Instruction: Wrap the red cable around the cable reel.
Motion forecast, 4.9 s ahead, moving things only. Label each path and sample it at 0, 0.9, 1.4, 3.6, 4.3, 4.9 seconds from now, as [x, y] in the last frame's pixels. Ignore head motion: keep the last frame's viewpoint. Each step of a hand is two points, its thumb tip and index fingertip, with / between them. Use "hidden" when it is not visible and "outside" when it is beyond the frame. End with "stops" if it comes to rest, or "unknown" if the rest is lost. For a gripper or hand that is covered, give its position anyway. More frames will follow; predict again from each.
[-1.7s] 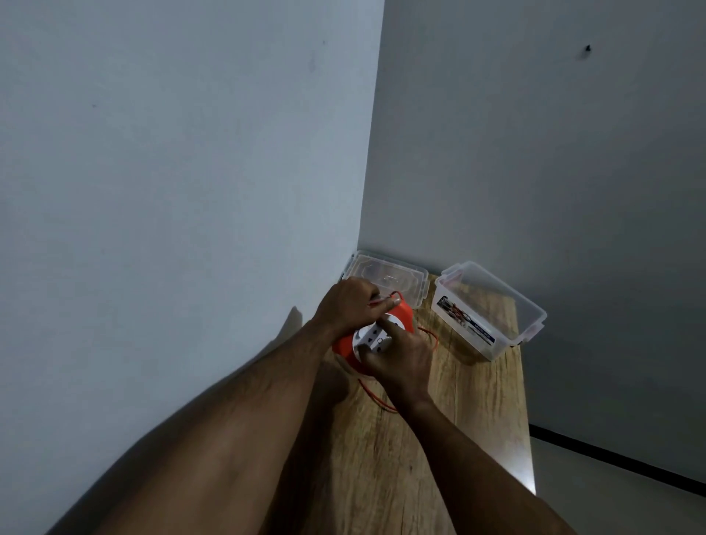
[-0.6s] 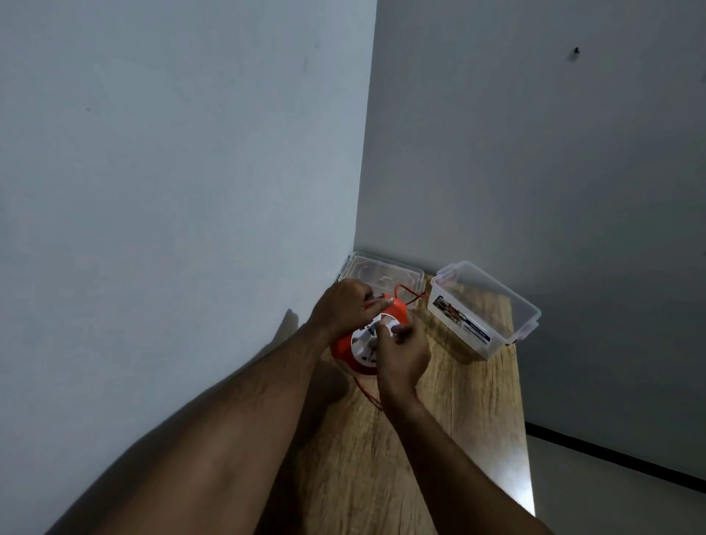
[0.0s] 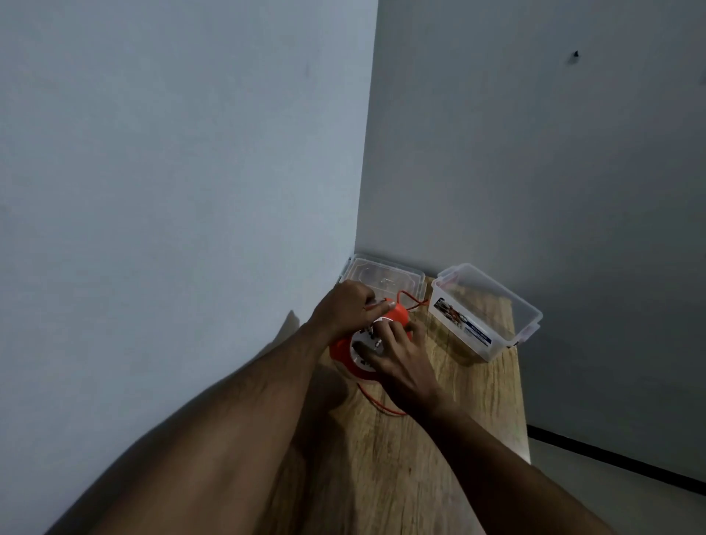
left hand: [390, 301]/[369, 312] [397, 297]/[372, 306] [396, 296]/[376, 296] [390, 298]/[369, 310] [388, 301]/[365, 313] [393, 295]/[372, 307]
right hand: [366, 368]/[360, 336] [362, 328]/[390, 322] [379, 316]/[377, 330] [381, 320]/[376, 335] [371, 366]/[357, 337] [360, 349]/[376, 315]

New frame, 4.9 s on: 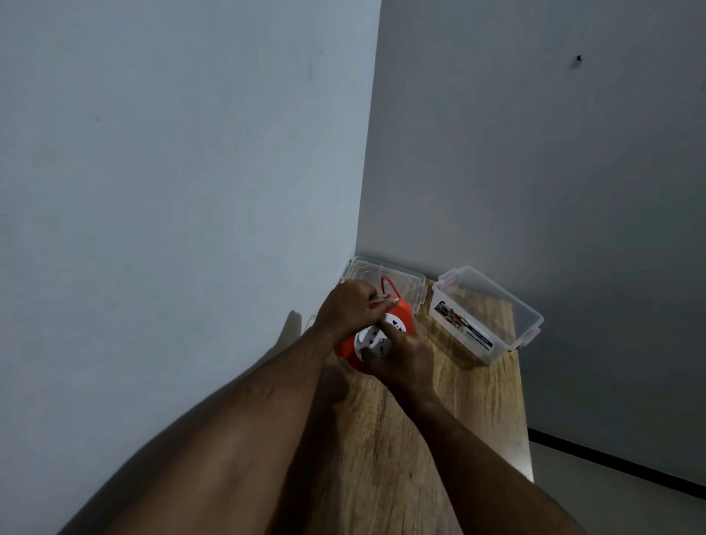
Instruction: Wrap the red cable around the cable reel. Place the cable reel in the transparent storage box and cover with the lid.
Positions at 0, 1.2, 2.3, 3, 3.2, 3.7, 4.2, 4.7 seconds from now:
red and white cable reel: [375, 338] [376, 339] [370, 346] [377, 333] [376, 334] [376, 335] [374, 340] [353, 378]
left hand: [394, 298]/[373, 310] [392, 300]/[372, 309] [398, 307]/[373, 313] [393, 294]/[372, 305] [394, 295]/[373, 305] [390, 294]/[368, 310] [368, 297]/[358, 315] [340, 336]/[337, 355]
right hand: [360, 352]/[377, 318] [384, 321]/[397, 335] [377, 380]/[360, 341] [362, 344]/[379, 311] [357, 341]/[381, 310] [358, 344]/[382, 311] [402, 328]/[406, 316] [373, 365]/[382, 348]

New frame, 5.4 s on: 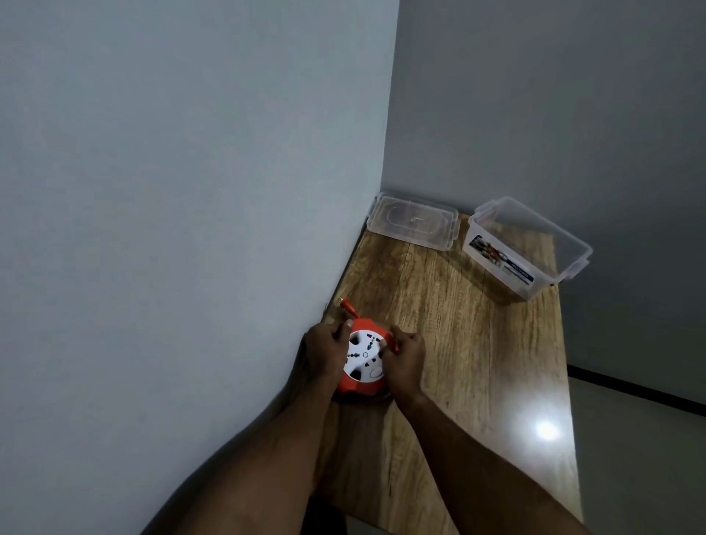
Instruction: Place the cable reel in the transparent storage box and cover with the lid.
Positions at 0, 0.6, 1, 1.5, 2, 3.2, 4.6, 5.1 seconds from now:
red and white cable reel: [365, 356] [365, 354] [388, 366] [388, 366] [388, 366] [388, 366] [388, 366] [365, 352]
transparent storage box: [524, 250] [524, 250] [524, 250] [524, 250] [525, 250] [495, 273] [514, 339] [514, 339]
left hand: [347, 320]/[345, 334] [342, 306]/[343, 318] [400, 237]/[398, 245] [465, 199]/[453, 198] [493, 198]/[484, 208] [446, 251]/[443, 256] [345, 294]/[326, 283] [339, 340]/[323, 329]
right hand: [382, 342]/[392, 325] [390, 331]/[402, 318] [438, 281]/[459, 262] [510, 242]/[532, 228] [563, 252]/[592, 241] [546, 285]/[559, 261] [414, 298]/[416, 261] [388, 347]/[384, 323]

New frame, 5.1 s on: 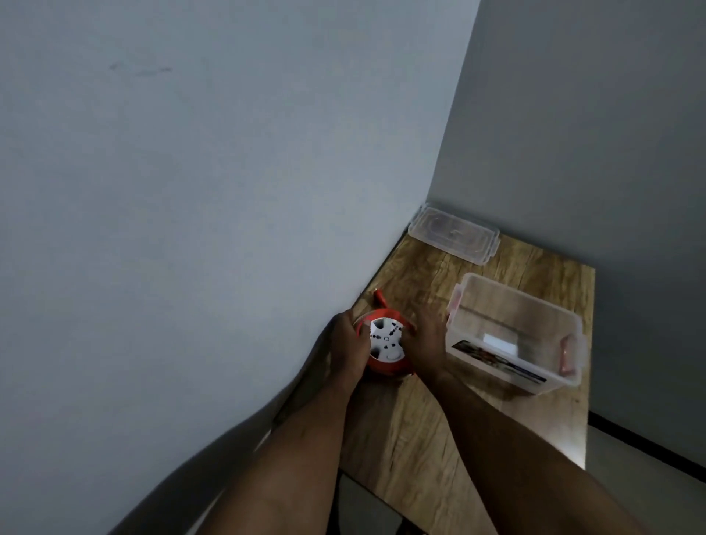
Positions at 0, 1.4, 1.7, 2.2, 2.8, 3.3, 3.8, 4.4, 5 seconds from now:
red and white cable reel: [386, 341] [412, 285] [472, 279] [514, 320] [496, 341] stops
left hand: [365, 321]/[352, 311] [395, 267]/[383, 254] [458, 255]/[447, 240] [501, 295]/[502, 274] [484, 314]/[494, 293] [499, 316]/[488, 297] [503, 331]/[492, 287] [506, 325]/[495, 286] [503, 326]/[487, 289]
right hand: [409, 337]/[409, 315] [429, 257]/[440, 254] [500, 253]/[513, 254] [552, 301]/[560, 306] [527, 329]/[531, 330] [534, 310]/[533, 317] [525, 317]/[529, 331] [522, 335]/[527, 344] [520, 325]/[527, 324]

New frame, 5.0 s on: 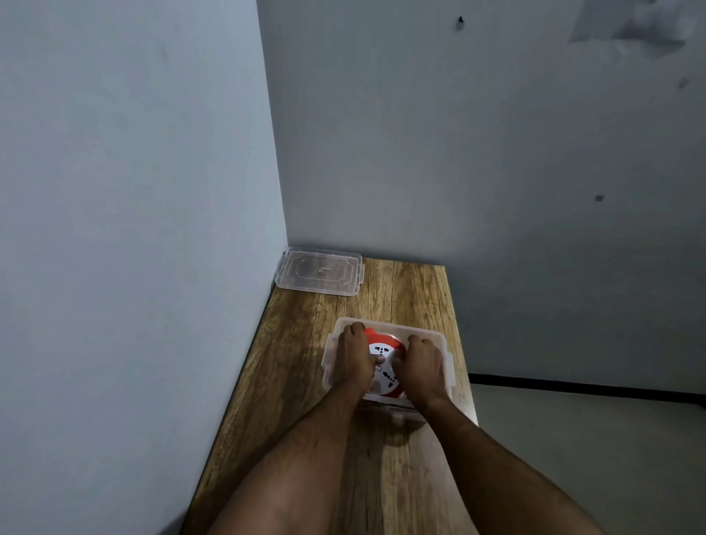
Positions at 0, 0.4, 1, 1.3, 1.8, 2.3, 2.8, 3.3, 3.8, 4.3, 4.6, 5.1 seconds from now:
red and white cable reel: [384, 365] [384, 365] [370, 351] stops
transparent box lid: [320, 271] [320, 271] [320, 271] [320, 271] [320, 271] [324, 269] [326, 274] [330, 279] [347, 267] [365, 287] [384, 289] [392, 311]
left hand: [384, 357]/[360, 325] [384, 354]/[362, 326] [326, 293]/[316, 273] [296, 277]/[284, 261] [294, 262]/[282, 251] [299, 265]/[288, 257] [300, 268]/[288, 260] [298, 267]/[285, 263] [311, 254]/[296, 247] [325, 270]/[307, 263] [332, 267]/[325, 265] [325, 285]/[328, 291]
right hand: [396, 352]/[402, 348] [391, 354]/[398, 348] [371, 307]/[381, 290] [358, 280]/[368, 265] [353, 266]/[361, 258] [357, 270]/[364, 266] [361, 276]/[363, 277] [369, 279]/[370, 275] [391, 275]/[389, 269] [420, 298]/[416, 291] [445, 303]/[440, 295] [470, 303]/[457, 318]

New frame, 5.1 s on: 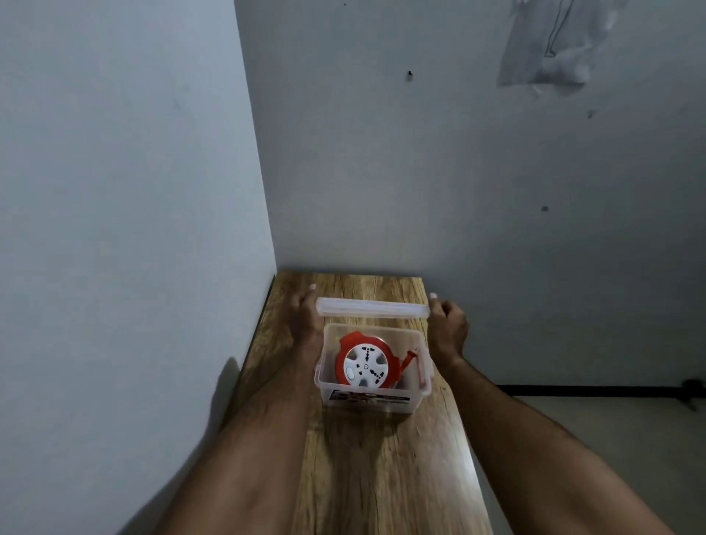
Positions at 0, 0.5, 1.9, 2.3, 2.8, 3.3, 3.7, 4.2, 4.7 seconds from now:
transparent box lid: [372, 308] [372, 353] [350, 336] stops
left hand: [312, 288]/[315, 295] [324, 351]/[316, 329] [346, 334]/[326, 320] [345, 335]/[325, 324] [345, 335]/[325, 322] [344, 333]/[325, 320] [316, 325]/[296, 326] [313, 326]/[299, 334] [309, 323]/[299, 327]
right hand: [437, 296]/[428, 310] [422, 363]/[423, 353] [396, 340]/[404, 335] [392, 340]/[394, 334] [389, 330]/[395, 332] [352, 339]/[363, 314] [354, 331]/[364, 315] stops

